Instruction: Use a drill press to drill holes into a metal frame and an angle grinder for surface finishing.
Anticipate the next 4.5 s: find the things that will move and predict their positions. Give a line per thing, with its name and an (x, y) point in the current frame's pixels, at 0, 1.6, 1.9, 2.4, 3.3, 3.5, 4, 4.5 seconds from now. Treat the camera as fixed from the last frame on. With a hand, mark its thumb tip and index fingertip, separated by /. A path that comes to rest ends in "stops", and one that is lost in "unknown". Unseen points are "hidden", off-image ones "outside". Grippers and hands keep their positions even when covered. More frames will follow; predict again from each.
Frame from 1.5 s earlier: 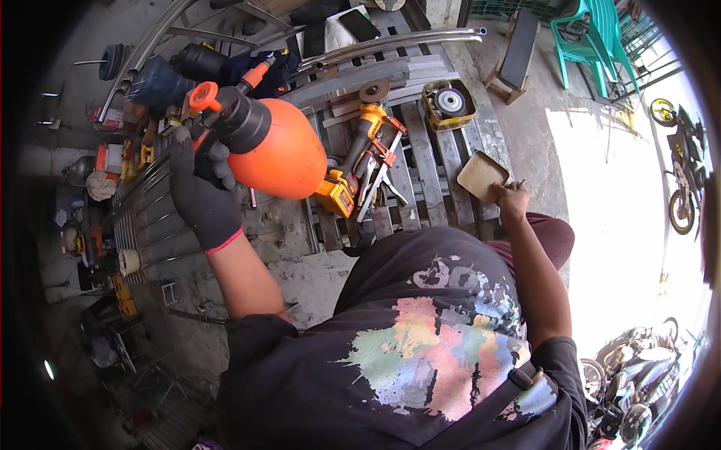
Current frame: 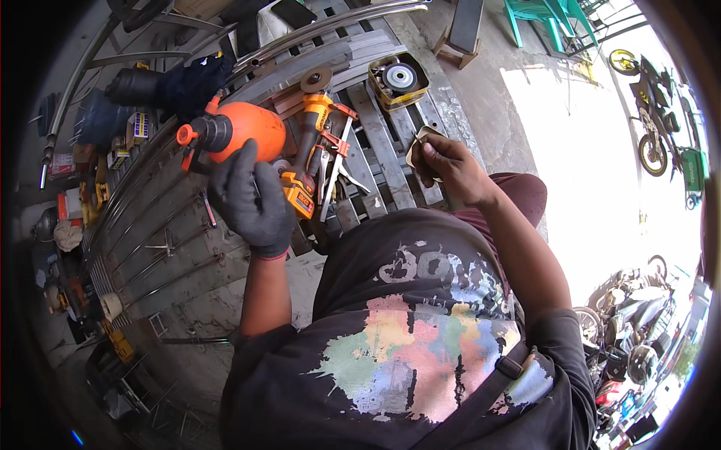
yellow and black cordless angle grinder: (308, 141) (295, 139) (298, 133) (558, 171) (531, 238) (530, 242) (524, 240) (520, 242)
small thin metal bit: hidden hidden hidden (447, 217) hidden hidden (449, 187) (461, 192)
left hand: (271, 164)/(255, 142) (293, 278)/(297, 258) (345, 260)/(354, 249) (443, 220)/(443, 217) (394, 136)/(392, 137) (386, 138)/(383, 138) (443, 186)/(452, 178) (456, 189)/(457, 185)
right hand: (423, 144)/(415, 163) (287, 123)/(309, 109) (303, 137)/(314, 86) (566, 128)/(555, 122) (548, 213)/(524, 212) (545, 218)/(517, 215) (538, 213)/(508, 211) (536, 216)/(502, 222)

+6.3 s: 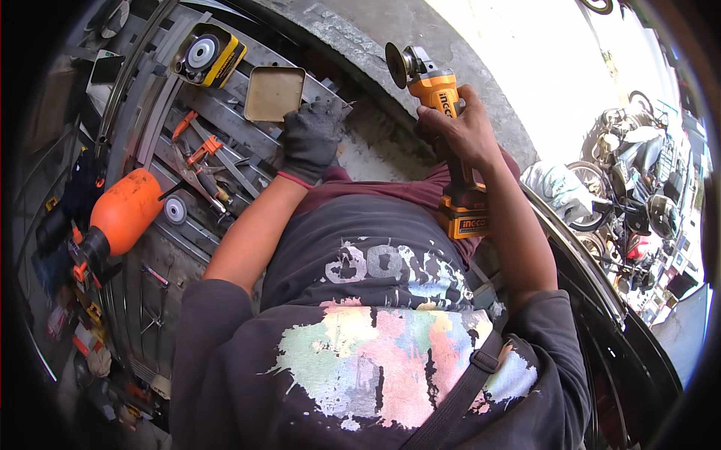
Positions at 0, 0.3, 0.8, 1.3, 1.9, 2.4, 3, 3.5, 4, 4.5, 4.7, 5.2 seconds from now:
yellow and black cordless angle grinder: (452, 137) (460, 124) (474, 106) (495, 104) (503, 130) (519, 130) (508, 104) (466, 134) (444, 151) (432, 162) stops
left hand: (341, 119)/(337, 100) (344, 125)/(341, 104) (420, 196)/(427, 134) (424, 195)/(426, 117) (457, 202)/(462, 165) (463, 224)/(475, 172) (426, 181)/(434, 133) (335, 125)/(343, 105) (335, 125)/(341, 108) (339, 121)/(345, 106) stops
right hand: (422, 114)/(447, 100) (433, 87)/(466, 82) (539, 39)/(480, 30) (562, 55)/(512, 39) (530, 97)/(533, 65) (532, 106)/(554, 74) (566, 50)/(500, 36) (491, 79)/(443, 102) (427, 116)/(423, 125) (406, 134)/(414, 146) stops

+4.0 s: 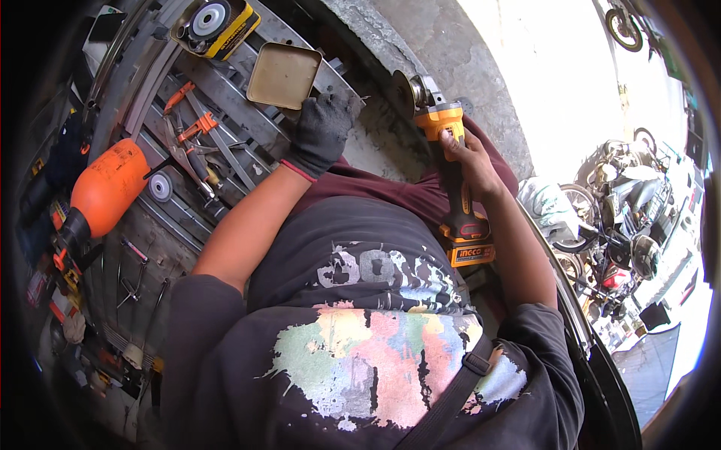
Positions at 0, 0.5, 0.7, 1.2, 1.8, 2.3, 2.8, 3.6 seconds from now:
yellow and black cordless angle grinder: (453, 166) (438, 174) (436, 172) (434, 172) (433, 173) (434, 173) (434, 171) (447, 168)
right hand: (443, 128)/(436, 134) (417, 142)/(422, 153) (416, 140)/(422, 152) (413, 139)/(419, 150) (413, 139)/(419, 151) (413, 138)/(418, 147) (412, 137)/(417, 147) (433, 134)/(433, 148)

